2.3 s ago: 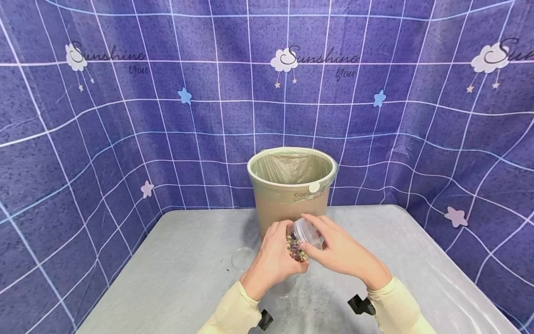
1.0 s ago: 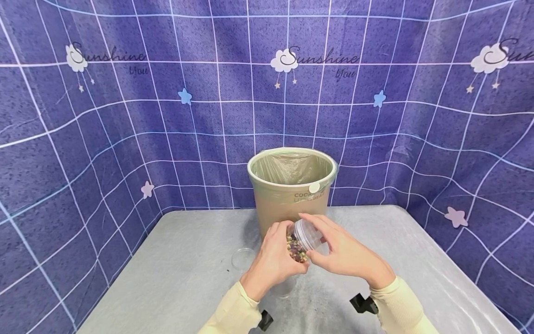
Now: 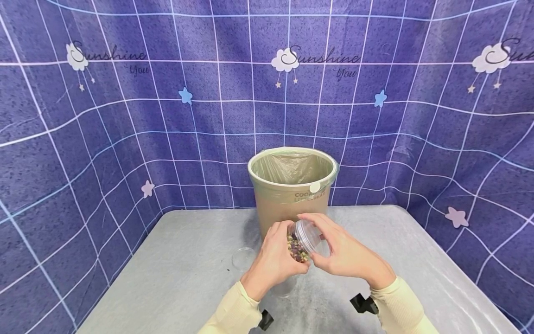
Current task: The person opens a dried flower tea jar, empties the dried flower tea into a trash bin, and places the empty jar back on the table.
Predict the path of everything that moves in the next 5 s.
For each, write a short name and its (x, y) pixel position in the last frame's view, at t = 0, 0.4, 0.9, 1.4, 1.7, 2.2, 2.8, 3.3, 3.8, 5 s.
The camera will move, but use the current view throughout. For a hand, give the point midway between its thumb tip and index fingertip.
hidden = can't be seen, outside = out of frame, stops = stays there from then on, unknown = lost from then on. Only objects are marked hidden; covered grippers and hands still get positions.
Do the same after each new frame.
right hand: (299, 235) (300, 235) (297, 229) (300, 223) (299, 224) (298, 228) (298, 229) stops

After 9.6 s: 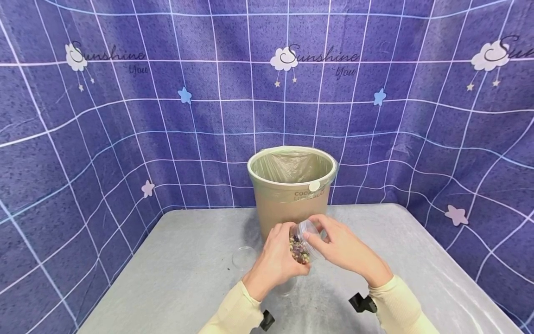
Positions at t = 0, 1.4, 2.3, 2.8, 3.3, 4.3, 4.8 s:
translucent plastic screw lid: (312, 235) (313, 235) (317, 231) (320, 230) (330, 229) (349, 251) (354, 266)
right hand: (300, 228) (300, 230) (306, 228) (309, 225) (318, 224) (335, 247) (341, 263)

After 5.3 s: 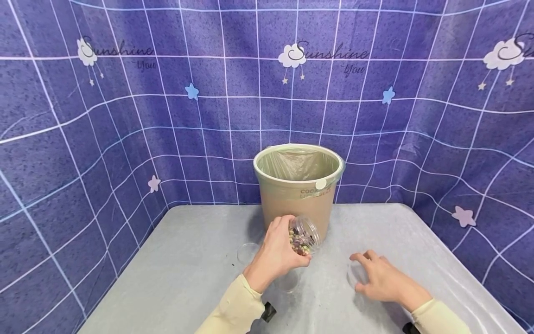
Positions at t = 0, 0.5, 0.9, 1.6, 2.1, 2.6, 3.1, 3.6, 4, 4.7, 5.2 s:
clear plastic jar of dried flower tea: (302, 237) (302, 237) (301, 238) (301, 237) (301, 237) (302, 237) (302, 237) (301, 235) (300, 233) (295, 230) (291, 225)
left hand: (297, 240) (297, 240) (298, 240) (297, 240) (297, 240) (298, 240) (297, 240) (296, 239) (295, 237) (291, 232) (288, 227)
right hand: (347, 272) (348, 277) (348, 279) (348, 280) (346, 276) (343, 254) (340, 227) (334, 199) (324, 185) (308, 182) (310, 185)

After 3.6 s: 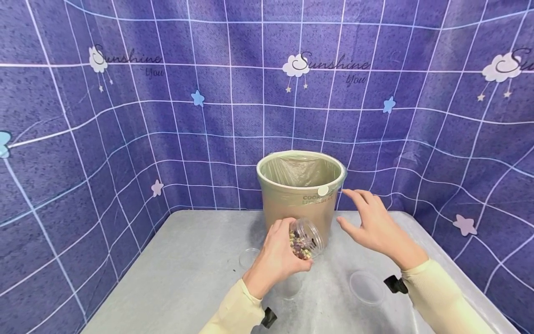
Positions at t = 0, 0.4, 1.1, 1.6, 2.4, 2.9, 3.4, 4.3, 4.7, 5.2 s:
clear plastic jar of dried flower tea: (304, 240) (302, 238) (298, 235) (294, 230) (291, 221) (287, 209) (281, 191) (276, 161) (274, 152) (275, 147)
left hand: (299, 243) (297, 241) (294, 237) (290, 232) (287, 223) (282, 210) (276, 194) (269, 166) (267, 158) (268, 150)
right hand: (336, 205) (326, 190) (311, 188) stops

